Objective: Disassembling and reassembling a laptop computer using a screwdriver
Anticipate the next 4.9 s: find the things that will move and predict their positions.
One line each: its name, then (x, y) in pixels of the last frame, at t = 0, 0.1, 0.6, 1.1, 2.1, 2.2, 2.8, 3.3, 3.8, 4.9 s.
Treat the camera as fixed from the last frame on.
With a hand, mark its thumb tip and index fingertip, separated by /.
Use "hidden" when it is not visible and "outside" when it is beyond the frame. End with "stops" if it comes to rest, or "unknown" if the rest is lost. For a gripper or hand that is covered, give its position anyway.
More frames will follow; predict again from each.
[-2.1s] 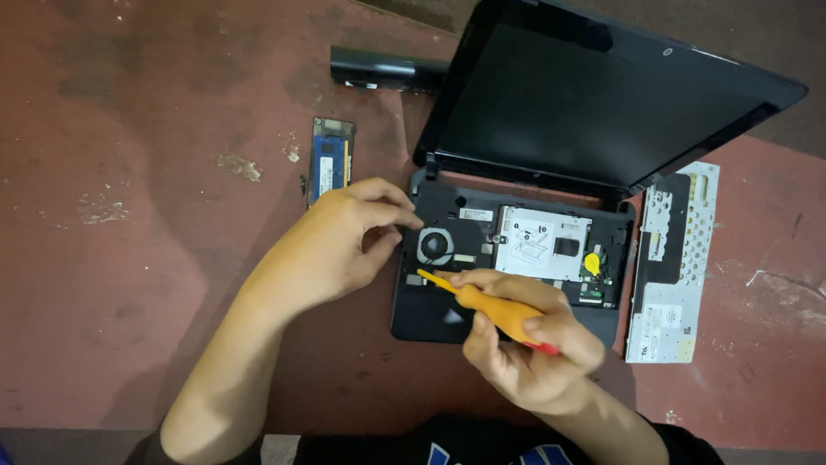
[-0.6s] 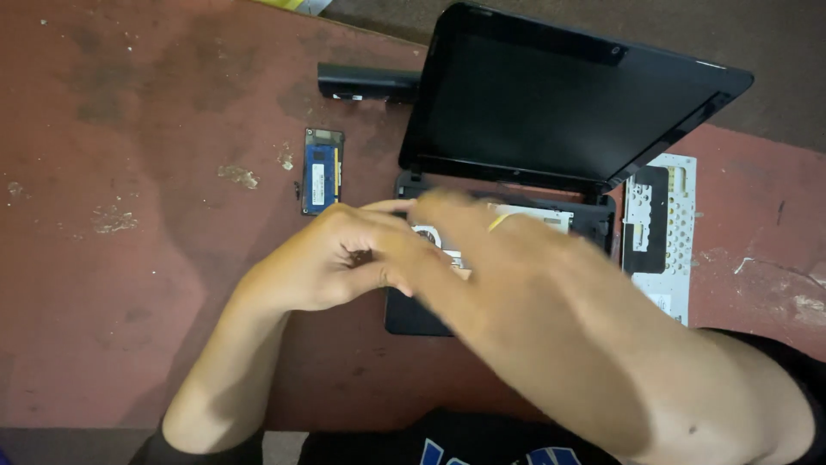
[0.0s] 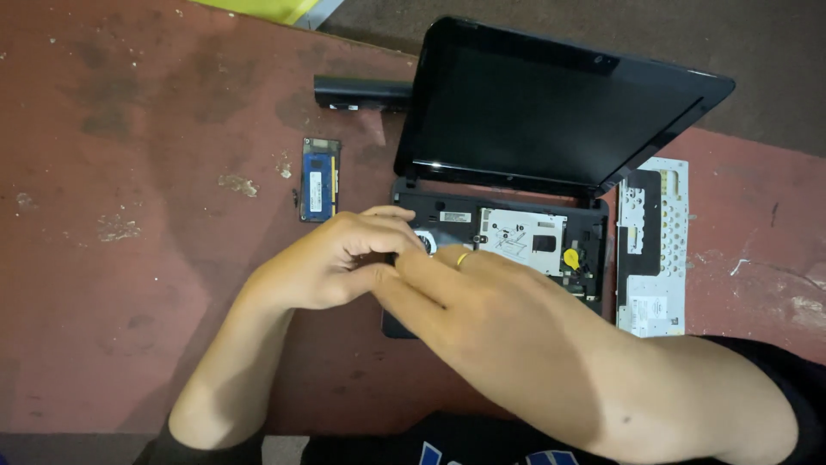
yellow screwdriver with red cap: hidden hidden hidden (439, 272) (557, 224) (554, 225) (532, 221) (533, 193) (527, 207) hidden
left hand: (399, 267)/(412, 279) (402, 275)/(419, 280) (404, 272)/(421, 269) (409, 275)/(424, 269) (466, 261)/(466, 219) (465, 260)/(465, 218) (469, 240)/(481, 194) (505, 210)/(528, 204) (515, 219)/(526, 208) (521, 222)/(528, 225)
right hand: (428, 326)/(383, 281) (442, 299)/(409, 292) (389, 259)/(431, 280) (430, 287)/(416, 288) (541, 230)/(590, 225) (539, 231)/(588, 227) (537, 256)/(544, 219) (572, 242)/(519, 188) (519, 244)/(535, 180) (579, 250)/(516, 201)

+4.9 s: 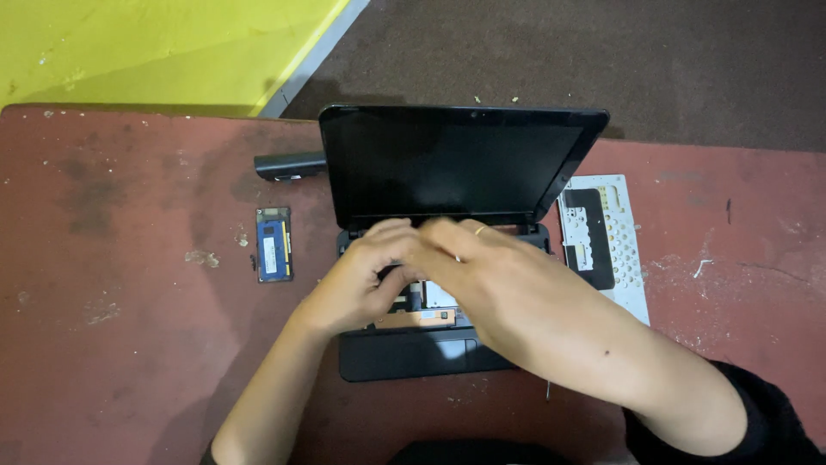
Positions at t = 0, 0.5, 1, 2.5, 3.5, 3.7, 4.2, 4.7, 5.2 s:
yellow screwdriver with red cap: hidden hidden (433, 262) (463, 262) (370, 277) (364, 278) (356, 260) (361, 268) (363, 261)
left hand: (429, 267)/(437, 268) (435, 266)/(438, 262) (440, 276)/(436, 263) (352, 302)/(348, 273) (355, 305)/(351, 267) (351, 301)/(348, 265) (368, 272)/(364, 264) (364, 275)/(357, 235) (364, 282)/(364, 241)
right hand: (465, 289)/(398, 254) (439, 298)/(418, 235) (405, 290)/(443, 245) (459, 270)/(478, 245) (369, 306)/(373, 297) (373, 305)/(362, 269) (340, 306)/(338, 217) (326, 278)/(375, 257) (329, 276)/(378, 249)

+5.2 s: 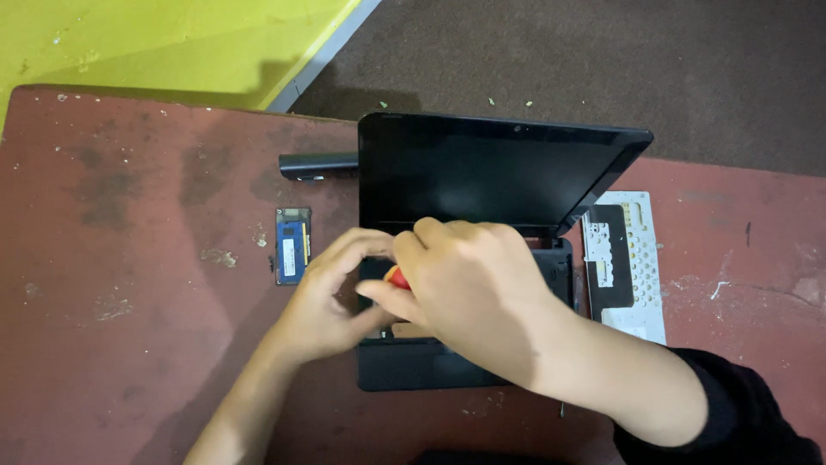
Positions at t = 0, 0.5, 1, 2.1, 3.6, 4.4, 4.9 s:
yellow screwdriver with red cap: (396, 276) (390, 279) (390, 276) hidden (386, 343) (342, 357) (341, 378)
left hand: (394, 296)/(396, 255) (393, 296)/(401, 260) (388, 288)/(403, 242) (388, 286)/(412, 260) (326, 316)/(356, 305) (324, 324)/(358, 312) (333, 362)/(352, 335)
right hand: (363, 291)/(414, 265) (357, 289)/(415, 266) (360, 290)/(409, 262) (431, 303)/(392, 285) (379, 348)/(404, 347) (330, 362)/(357, 360) (357, 369)/(342, 394)

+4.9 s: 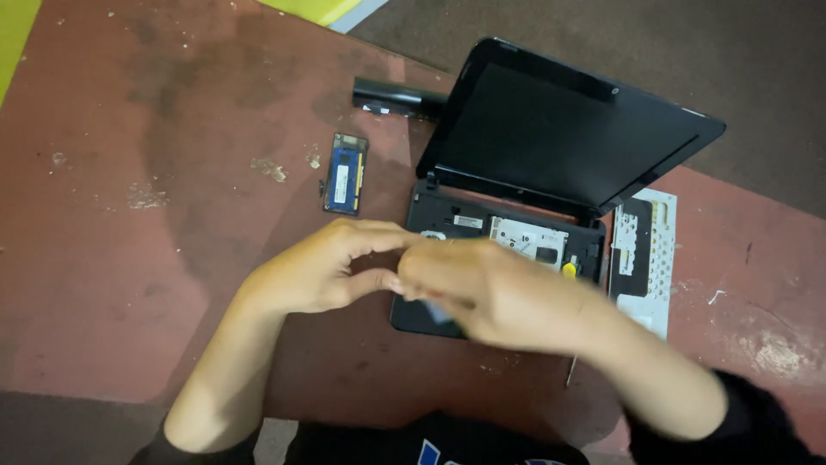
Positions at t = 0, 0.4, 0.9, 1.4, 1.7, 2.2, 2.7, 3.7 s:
yellow screwdriver with red cap: (426, 293) (426, 283) (429, 287) hidden hidden hidden (625, 269) (611, 362)
left hand: (408, 282)/(426, 261) (405, 285)/(431, 225) (436, 289)/(424, 276) (390, 271)/(407, 296) (415, 273)/(414, 286) (404, 265)/(406, 290) (380, 273)/(400, 254) (444, 301)/(430, 270)
right hand: (440, 289)/(434, 305) (411, 281)/(423, 272) (425, 299)/(436, 281) (449, 293)/(439, 291) (440, 291)/(444, 279) (440, 295)/(435, 282) (602, 275)/(614, 250) (637, 330)/(652, 309)

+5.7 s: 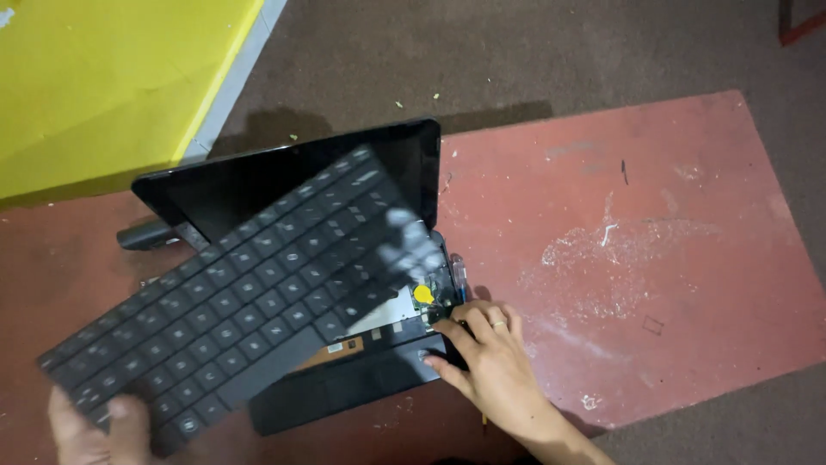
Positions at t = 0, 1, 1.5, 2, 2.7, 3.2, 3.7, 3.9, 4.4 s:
laptop keyboard with silver backing: (245, 304) (351, 298) (348, 296) (353, 295) (355, 297) (355, 299) (356, 298) (355, 300) (345, 314)
left hand: (130, 393)/(69, 355) (243, 348)/(226, 314) (240, 348)/(225, 313) (250, 345)/(231, 311) (252, 345)/(233, 311) (252, 347)/(235, 312) (254, 344)/(233, 308) (251, 345)/(226, 307) (250, 352)/(224, 309)
right hand: (425, 361)/(437, 324) (444, 315)/(465, 325) (441, 320)/(453, 326) (442, 310)/(456, 320) (441, 315)/(460, 323) (441, 331)/(462, 332) (443, 317)/(481, 321) (443, 317)/(444, 271) (455, 280)/(443, 229)

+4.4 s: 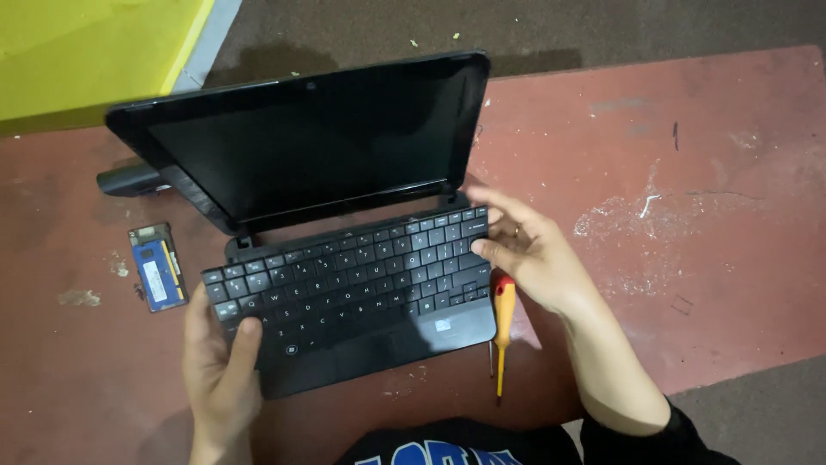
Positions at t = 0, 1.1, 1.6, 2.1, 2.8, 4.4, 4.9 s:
yellow screwdriver with red cap: (503, 329) (503, 329) (503, 329) (503, 329) (503, 329) (559, 313) hidden
black HP laptop: (348, 221) (348, 221) (329, 233) (354, 305) (367, 309) (382, 271) (382, 271)
left hand: (250, 322)/(219, 272) (402, 331)/(381, 267) (409, 330)/(382, 264) (403, 366)/(386, 319) (152, 330)/(260, 301) (146, 376)/(153, 341) (108, 298)/(110, 289)
right hand: (476, 252)/(468, 193) (442, 180)/(443, 160) (296, 162)/(334, 139) (400, 364)/(378, 343) (483, 306)/(464, 283) (555, 327)/(576, 255) unknown

